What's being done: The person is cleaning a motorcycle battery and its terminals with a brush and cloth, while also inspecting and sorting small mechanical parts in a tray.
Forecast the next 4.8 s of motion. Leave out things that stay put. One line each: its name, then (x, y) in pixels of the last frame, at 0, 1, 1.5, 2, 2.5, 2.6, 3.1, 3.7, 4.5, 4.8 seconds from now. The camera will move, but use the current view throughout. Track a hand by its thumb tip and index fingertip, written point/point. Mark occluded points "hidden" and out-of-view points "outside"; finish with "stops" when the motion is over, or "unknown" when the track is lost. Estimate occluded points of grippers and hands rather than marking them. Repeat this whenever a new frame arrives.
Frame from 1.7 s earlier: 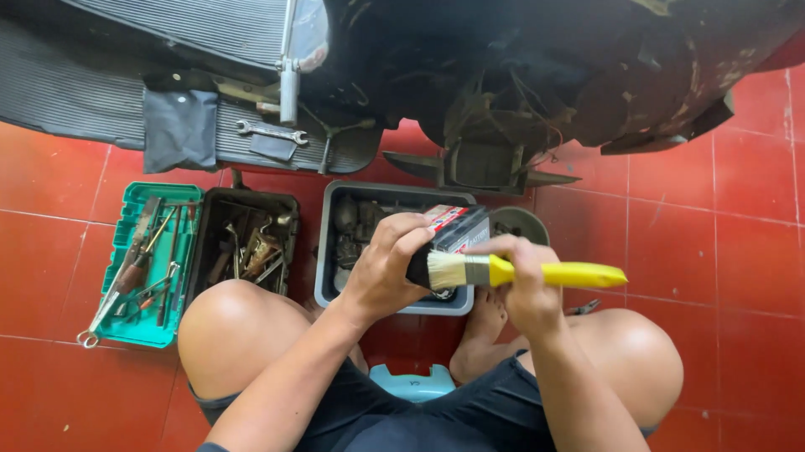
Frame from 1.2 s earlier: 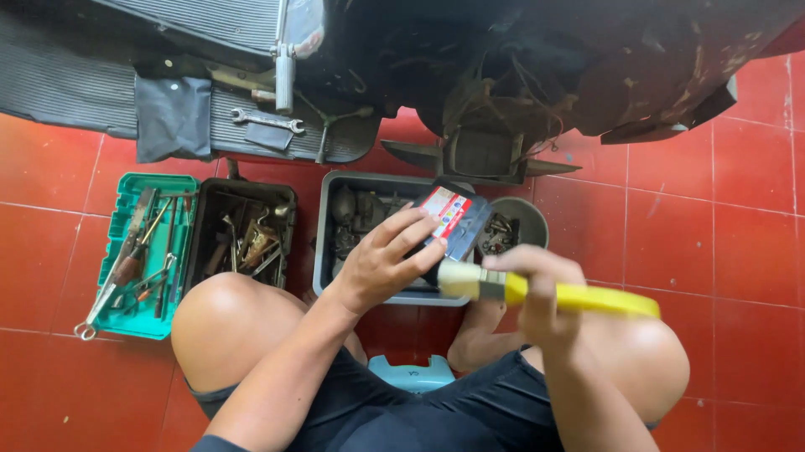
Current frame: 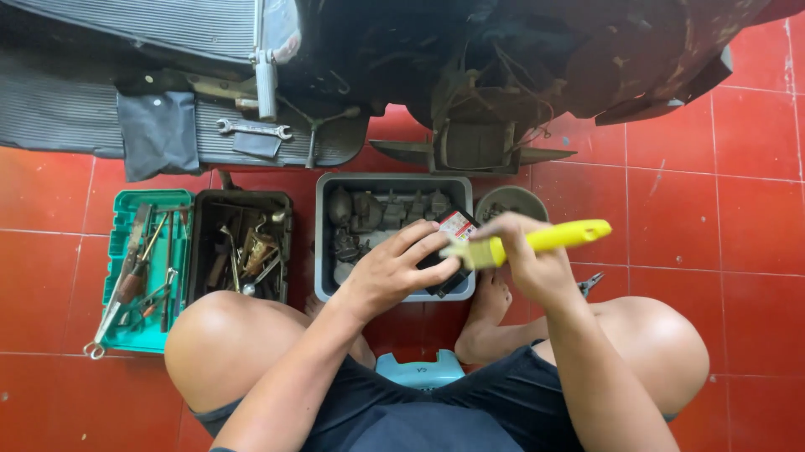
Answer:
black motorcycle battery: (450, 246) (449, 233) (449, 237) (431, 226) (414, 207) (413, 212) (408, 207) (425, 215) (429, 219) (402, 199)
yellow-handled paintbrush: (526, 244) (528, 215) (539, 224) (519, 206) (522, 199) (502, 225) (485, 238) (500, 271) (486, 281) (578, 199)
left hand: (440, 251)/(457, 259) (430, 239)/(455, 248) (433, 251)/(456, 249) (431, 250)/(413, 208) (427, 241)/(378, 192) (428, 237)/(378, 192) (427, 233)/(372, 192) (434, 240)/(399, 208) (429, 236)/(402, 202) (420, 222)/(362, 190)
right hand: (496, 218)/(467, 229) (507, 196)/(508, 208) (521, 205)/(507, 208) (498, 201)/(511, 204) (503, 182)/(507, 190) (473, 202)/(468, 199) (451, 227)/(445, 213) (454, 258)/(458, 240) (440, 297)/(436, 274) (563, 169)/(564, 163)

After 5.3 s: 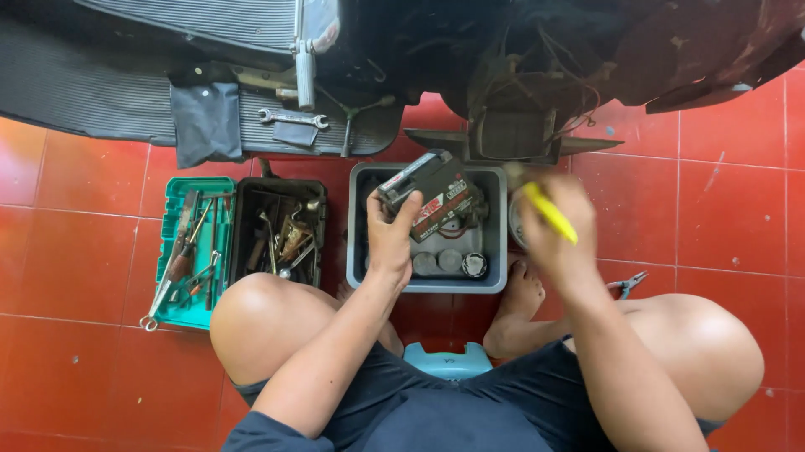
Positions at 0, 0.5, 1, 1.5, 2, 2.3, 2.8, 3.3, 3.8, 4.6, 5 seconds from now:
black motorcycle battery: (425, 195) (426, 197) (422, 194) (422, 194) (439, 251) (441, 223) (424, 212) (409, 186) (430, 209) (378, 214) (402, 219)
yellow-handled paintbrush: (540, 202) (532, 205) (561, 188) (522, 221) (608, 264) (587, 246) (548, 257) (515, 293) (545, 277) (523, 273) (532, 280)
left hand: (420, 193)/(394, 185) (382, 187)/(420, 201) (377, 183)/(422, 196) (375, 184)/(419, 194) (392, 219)/(450, 178) (393, 202)/(433, 167) (383, 188)/(421, 156) (359, 166)/(395, 139) (399, 199)/(419, 151) (321, 206)/(367, 139) (352, 214)/(392, 150)
right hand: (526, 193)/(530, 183) (521, 187)/(524, 180) (548, 167)/(555, 156) (508, 199)/(505, 199) (594, 245)/(563, 236) (550, 224)/(542, 216) (516, 249)/(501, 239) (483, 295)/(473, 289) (512, 256)/(507, 242) (485, 268)/(473, 255) (491, 268)/(481, 253)

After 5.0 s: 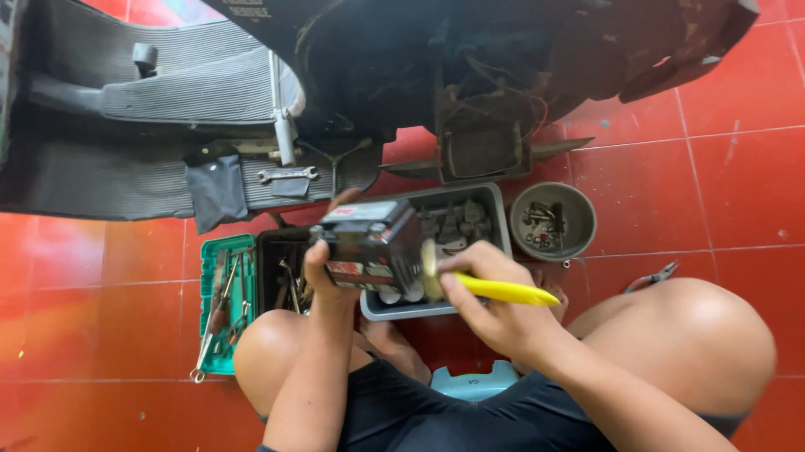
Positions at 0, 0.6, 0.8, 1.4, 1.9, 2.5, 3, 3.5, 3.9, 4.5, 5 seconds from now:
black motorcycle battery: (369, 246) (360, 241) (344, 248) (367, 232) (377, 226) (381, 223) (409, 226) (421, 244) (422, 238) (431, 243) (434, 245)
yellow-handled paintbrush: (487, 288) (465, 296) (460, 302) (479, 313) (468, 298) (460, 296) (473, 280) (523, 245) (499, 261) (516, 212) (511, 221)
left hand: (317, 249)/(354, 186) (307, 244)/(340, 186) (286, 240)/(336, 181) (314, 227)/(349, 188) (326, 221)/(356, 198) (353, 219)/(354, 195) (422, 243)/(381, 206) (441, 280)/(393, 236) (443, 278)/(413, 231) (445, 292)/(437, 235) (445, 295)/(449, 255)
right hand: (445, 281)/(437, 268) (439, 305)/(436, 297) (427, 308)/(418, 297) (439, 324)/(429, 307) (435, 306)/(425, 299) (438, 310)/(432, 308) (439, 272)/(436, 252) (488, 219)/(480, 202) (461, 256)/(453, 243) (483, 213)/(485, 208) (479, 228)/(482, 218)

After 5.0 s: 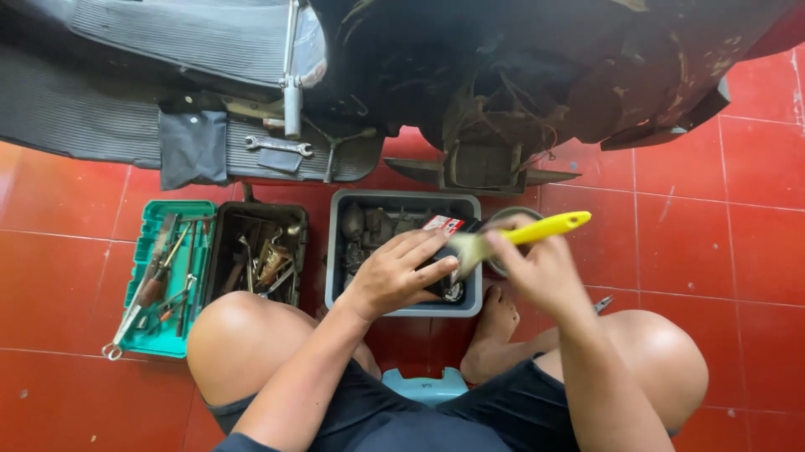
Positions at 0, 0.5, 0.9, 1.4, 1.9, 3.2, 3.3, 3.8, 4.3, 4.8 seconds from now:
black motorcycle battery: (443, 249) (463, 254) (459, 258) (443, 236) (436, 232) (435, 231) (436, 238) (422, 227) (437, 236) (451, 234)
yellow-handled paintbrush: (517, 237) (546, 260) (508, 273) (490, 285) (484, 264) (500, 247) (515, 239) (516, 237) (480, 266) (485, 275)
left hand: (444, 299)/(458, 261) (456, 302)/(477, 299) (456, 307)/(467, 264) (446, 266)/(405, 203) (443, 261)/(418, 206) (443, 255)/(416, 203) (447, 261)/(422, 211) (395, 217)/(383, 185) (397, 221)/(400, 207) (466, 277)/(422, 194)
right hand: (487, 239)/(487, 231) (514, 262)/(501, 253) (479, 274)/(466, 273) (452, 290)/(443, 278) (463, 266)/(465, 262) (475, 251)/(476, 242) (486, 231)/(485, 212) (495, 229)/(484, 211) (470, 237)/(443, 258) (510, 229)/(463, 255)

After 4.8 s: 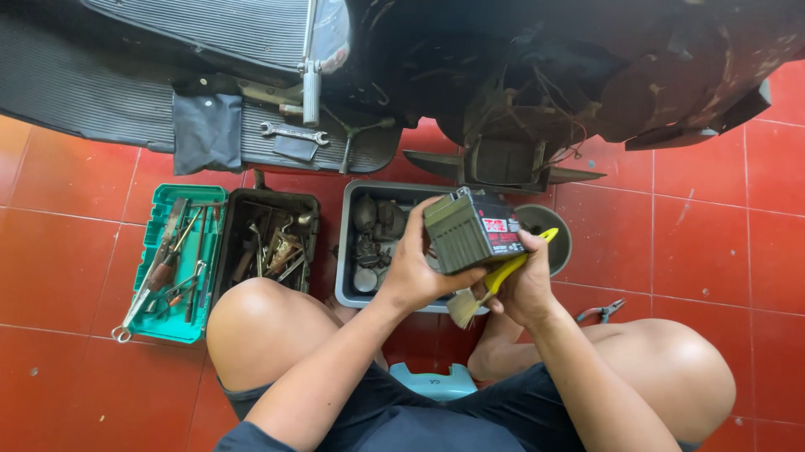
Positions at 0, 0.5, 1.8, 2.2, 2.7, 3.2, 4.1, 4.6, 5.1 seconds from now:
black motorcycle battery: (470, 230) (461, 251) (459, 237) (454, 229) (461, 238) (465, 242) (446, 218) (447, 217) (451, 224)
yellow-handled paintbrush: (502, 274) (553, 252) (513, 291) (538, 261) (552, 256) (556, 237) (466, 325) (489, 315) (507, 272)
left hand: (485, 276)/(443, 187) (468, 278)/(457, 221) (462, 264)/(448, 206) (460, 254)/(444, 197) (462, 265)/(464, 210) (460, 268)/(466, 212) (451, 244)/(435, 195) (453, 240)/(433, 189) (462, 249)/(440, 198)
right hand: (531, 228)/(479, 252) (562, 223)/(518, 213) (487, 286)/(479, 277) (517, 250)/(515, 231) (542, 241)/(536, 220) (536, 225)/(551, 198) (439, 318)/(432, 297) (458, 311)/(453, 294) (481, 263)/(478, 248)

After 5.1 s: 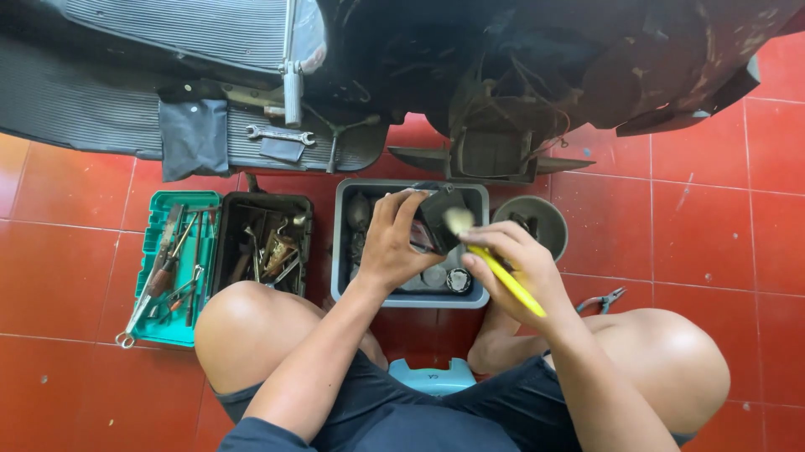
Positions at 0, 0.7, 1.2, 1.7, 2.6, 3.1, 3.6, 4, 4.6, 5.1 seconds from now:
black motorcycle battery: (439, 220) (444, 219) (442, 225) (444, 224) (441, 226) (444, 221) (431, 209) (394, 198) (440, 204) (452, 215)
yellow-handled paintbrush: (493, 265) (497, 260) (525, 246) (503, 262) (506, 248) (517, 229) (487, 201) (509, 219) (482, 219) (501, 216)
left hand: (452, 244)/(426, 194) (450, 255)/(429, 197) (445, 247)/(430, 198) (445, 256)/(433, 198) (439, 251)/(428, 198) (450, 252)/(420, 194) (418, 207)/(403, 168) (357, 176)/(393, 172) (460, 237)/(420, 148) (435, 212)/(431, 154)
right hand: (467, 258)/(463, 243) (475, 249)/(468, 241) (503, 230)/(500, 221) (479, 250)/(472, 242) (481, 236)/(483, 223) (495, 224)/(499, 201) (472, 208)/(481, 211) (499, 208)/(504, 220) (469, 201)/(459, 217) (465, 211)/(462, 206)

